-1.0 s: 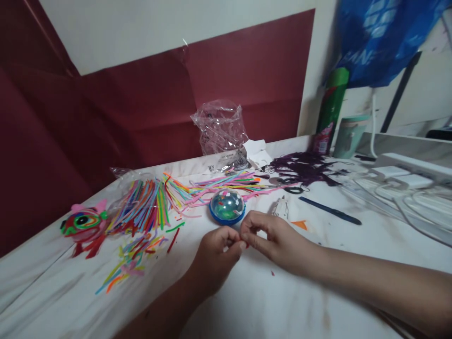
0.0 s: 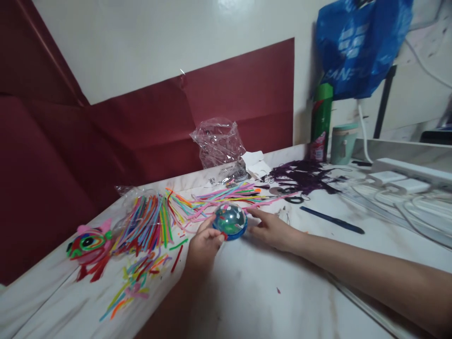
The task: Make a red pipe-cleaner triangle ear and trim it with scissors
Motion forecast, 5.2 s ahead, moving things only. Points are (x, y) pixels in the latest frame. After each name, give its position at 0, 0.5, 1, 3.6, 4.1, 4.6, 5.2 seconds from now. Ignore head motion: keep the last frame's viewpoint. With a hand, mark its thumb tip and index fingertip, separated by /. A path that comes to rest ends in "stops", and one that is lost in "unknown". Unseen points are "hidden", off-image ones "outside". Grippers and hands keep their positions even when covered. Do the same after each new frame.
small red pipe-cleaner piece: (225, 236) (217, 231) (236, 247) (244, 253) (240, 256) (228, 246) (235, 247)
blue pipe-cleaner disc with clear dome: (230, 221) (234, 226) (238, 228) (238, 223) stops
white hot glue gun: (283, 217) (283, 217) (283, 217) hidden hidden (288, 247) (292, 248)
left hand: (221, 236)/(223, 241) (215, 229)/(215, 233) (233, 248)/(235, 250) (241, 253)/(242, 257) (241, 253)/(239, 256) (228, 242)/(228, 246) (234, 246)/(234, 250)

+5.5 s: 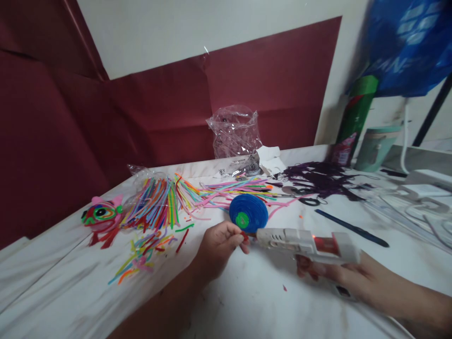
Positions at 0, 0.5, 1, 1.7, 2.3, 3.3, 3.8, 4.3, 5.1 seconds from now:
small red pipe-cleaner piece: (245, 237) (245, 237) (245, 236) (245, 236) (242, 235) (242, 236) (240, 235) (243, 238) (252, 248)
white hot glue gun: (309, 247) (311, 248) (310, 248) (309, 248) (312, 247) (314, 246) (308, 219) (303, 259) (303, 259)
left hand: (245, 236)/(244, 240) (243, 236)/(243, 240) (243, 236)/(243, 240) (242, 236)/(243, 240) (241, 234)/(240, 237) (242, 235)/(241, 239) (239, 232)/(239, 236) (241, 236)/(241, 239) (253, 247)/(249, 251)
right hand: (313, 267)/(306, 273) (315, 268)/(310, 274) (315, 268)/(311, 275) (312, 266)/(312, 275) (313, 262)/(304, 266) (314, 263)/(304, 268) (316, 233)/(319, 234) (326, 269)/(315, 241) (266, 245)/(256, 253)

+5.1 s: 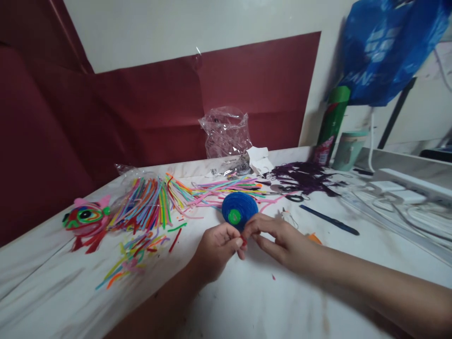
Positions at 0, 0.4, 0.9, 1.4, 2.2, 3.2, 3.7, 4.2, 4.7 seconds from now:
small red pipe-cleaner piece: (244, 242) (244, 242) (234, 231) (231, 228) (231, 228) (244, 237) (230, 225) (232, 224) (249, 239)
left hand: (246, 241)/(242, 245) (243, 241)/(242, 244) (231, 228)/(232, 233) (228, 224)/(227, 228) (228, 225)/(226, 229) (237, 241)/(246, 243) (228, 228)/(232, 234) (227, 225)/(229, 230) (239, 247)/(248, 245)
right hand: (257, 239)/(248, 247) (255, 227)/(249, 230) (269, 197)/(275, 212) (260, 207)/(264, 216) (257, 218)/(260, 224) (248, 240)/(254, 248) (249, 233)/(255, 243) (248, 242)/(253, 248) (249, 234)/(254, 248)

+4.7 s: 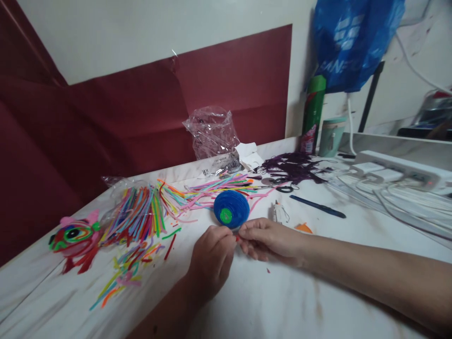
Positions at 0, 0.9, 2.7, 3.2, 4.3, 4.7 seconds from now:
small red pipe-cleaner piece: (238, 238) (241, 245) (236, 221) (244, 226) stops
white hot glue gun: (280, 216) (280, 216) hidden (278, 231) stops
left hand: (230, 247)/(238, 245) (240, 243)/(237, 244) (232, 221)/(234, 223) (238, 226)/(240, 229) stops
right hand: (237, 233)/(244, 246) (239, 243)/(247, 249) unknown

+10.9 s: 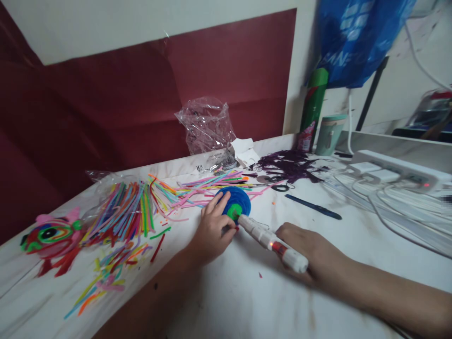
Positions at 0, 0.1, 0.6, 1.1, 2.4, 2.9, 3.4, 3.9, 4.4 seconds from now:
small red pipe-cleaner piece: (237, 228) (237, 227) (234, 226) (227, 215) (224, 209) (224, 208) (226, 207) (231, 204) (235, 203)
white hot glue gun: (272, 242) (271, 241) (293, 229) (294, 233) (298, 248) stops
left hand: (232, 227)/(233, 231) (231, 227)/(233, 231) (229, 226)/(231, 230) (223, 215)/(224, 218) (220, 208)/(221, 212) (220, 208)/(223, 208) (221, 209)/(225, 206) (227, 206)/(229, 204) (231, 205)/(227, 194)
right hand: (283, 250)/(288, 259) (283, 251)/(288, 260) (310, 239)/(302, 235) (304, 233)/(284, 224) (249, 221)/(233, 201) (249, 222)/(233, 201) (245, 216)/(233, 201) (234, 201)/(237, 195) (239, 202)/(243, 196)

